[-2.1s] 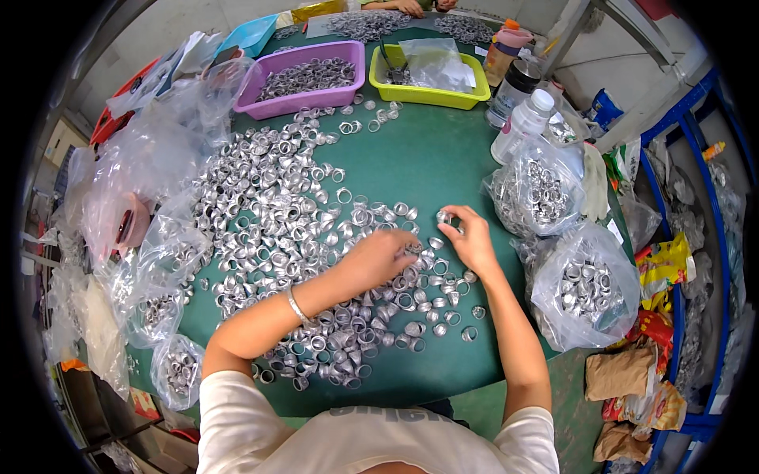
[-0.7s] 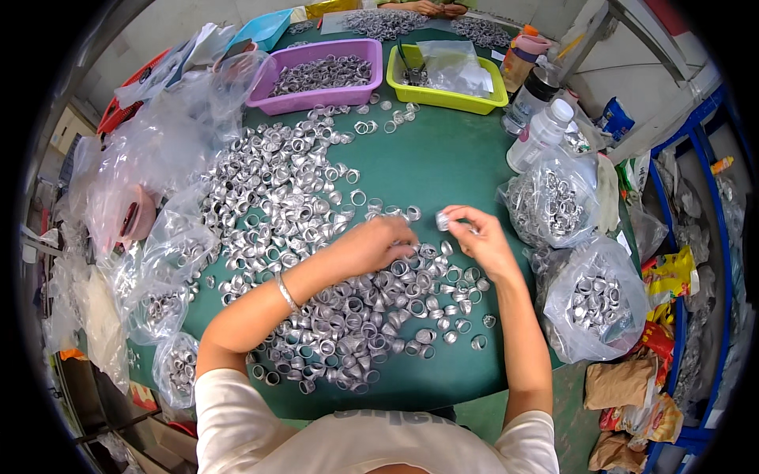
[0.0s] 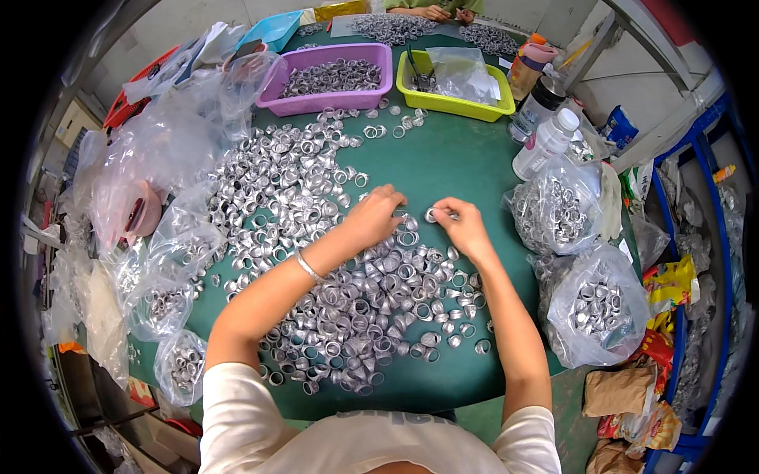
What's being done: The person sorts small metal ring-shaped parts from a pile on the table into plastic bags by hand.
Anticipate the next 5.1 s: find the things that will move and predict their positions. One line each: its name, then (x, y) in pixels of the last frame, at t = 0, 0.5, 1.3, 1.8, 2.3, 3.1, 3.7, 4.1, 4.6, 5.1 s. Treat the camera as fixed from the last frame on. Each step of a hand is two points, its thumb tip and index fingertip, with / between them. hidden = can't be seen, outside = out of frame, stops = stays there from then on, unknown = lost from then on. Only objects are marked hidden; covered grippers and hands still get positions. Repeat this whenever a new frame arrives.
handful of silver metal rings: (434, 216) (444, 235) hidden hidden hidden hidden (442, 278) (427, 336) (427, 366) (615, 295)
handful of silver metal rings: hidden hidden hidden (349, 205) hidden hidden (358, 290) (374, 340) hidden hidden
left hand: (399, 217)/(404, 204) (400, 221)/(404, 207) (366, 205)/(372, 196) (358, 184)/(364, 190) (378, 215)/(374, 211) (366, 203)/(369, 204) (362, 257)/(378, 275) (357, 316)/(376, 303) (435, 383)/(419, 343) (364, 376)/(354, 351)
right hand: (435, 214)/(433, 212) (449, 230)/(443, 235) (408, 216)/(410, 208) (408, 222)/(407, 220) (417, 245)/(415, 239) (392, 234)/(384, 225) (431, 256)/(434, 266) (430, 308)/(423, 312) (432, 339)/(419, 333) (614, 282)/(626, 275)

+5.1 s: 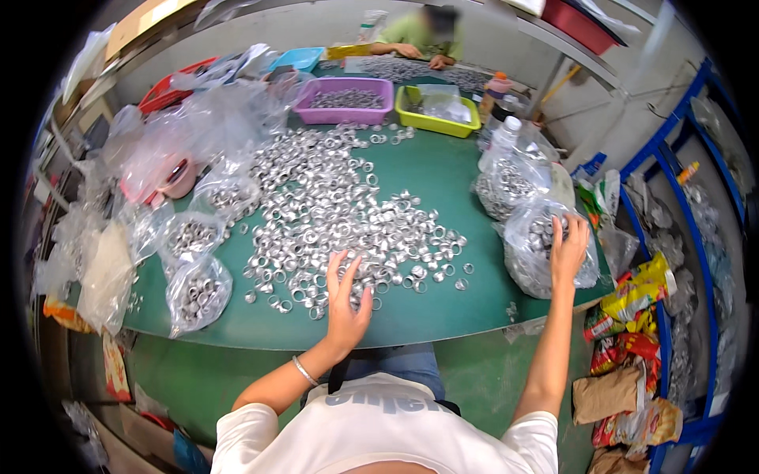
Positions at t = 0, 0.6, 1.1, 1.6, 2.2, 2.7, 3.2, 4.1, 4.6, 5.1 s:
handful of silver metal rings: hidden hidden hidden hidden hidden hidden (379, 235) (357, 229) (385, 247) (417, 250)
left hand: (365, 291)/(360, 260) (339, 266)/(334, 240) (348, 252)/(359, 235) (311, 266)/(315, 251) (311, 266)/(312, 248) (331, 251)/(330, 237) (328, 242)/(329, 232) (320, 246)/(328, 233) (366, 246)/(377, 228) (343, 249)/(349, 231)
right hand: (558, 220)/(567, 216) (547, 234)/(555, 218) (377, 234)/(381, 228) (371, 237)/(369, 227) (377, 240)/(374, 225) (379, 231)/(371, 217) (373, 228)/(371, 228) (356, 231)/(357, 222) (383, 244)/(373, 246) (404, 239)/(399, 236)

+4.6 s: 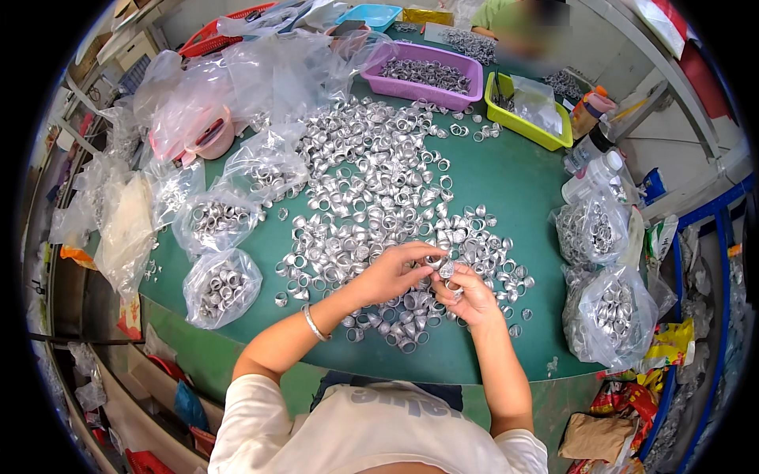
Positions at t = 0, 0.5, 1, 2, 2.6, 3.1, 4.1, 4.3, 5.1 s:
handful of silver metal rings: (448, 275) (482, 284) (475, 258) (503, 272) (500, 286) (492, 293) (522, 263) (520, 269) hidden
left hand: (429, 272)/(446, 254) (400, 265)/(410, 244) (411, 265)/(422, 254) (433, 262)/(440, 253) (440, 240)/(441, 243) (443, 257)/(453, 261) (447, 246)/(464, 240) (455, 246)/(459, 244) (447, 223)/(439, 227)
right hand: (446, 270)/(435, 270) (472, 269)/(466, 263) (457, 254)/(458, 250) (489, 267)/(492, 264) (507, 265)/(499, 270) (498, 279)/(488, 284) (511, 256)/(515, 255) (517, 246)/(510, 253) (469, 230)/(469, 228)

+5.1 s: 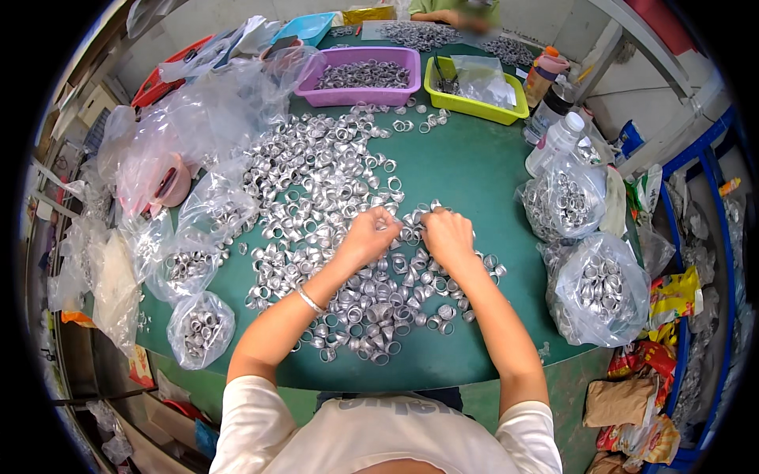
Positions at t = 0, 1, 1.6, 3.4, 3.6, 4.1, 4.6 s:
handful of silver metal rings: hidden (481, 231) (475, 227) hidden hidden hidden (495, 279)
handful of silver metal rings: hidden hidden hidden hidden hidden (424, 224) (418, 291)
left hand: (401, 226)/(395, 232) (411, 221)/(413, 211) (421, 230)/(422, 227) (430, 246)/(438, 236) (435, 252)/(442, 241) (440, 237)/(435, 234) (420, 263)/(438, 276)
right hand: (429, 228)/(429, 225) (480, 207)/(472, 202) (470, 225)/(465, 220) (488, 263)/(486, 259) (495, 255)/(492, 248) (478, 259)/(481, 253) (494, 279)/(488, 279)

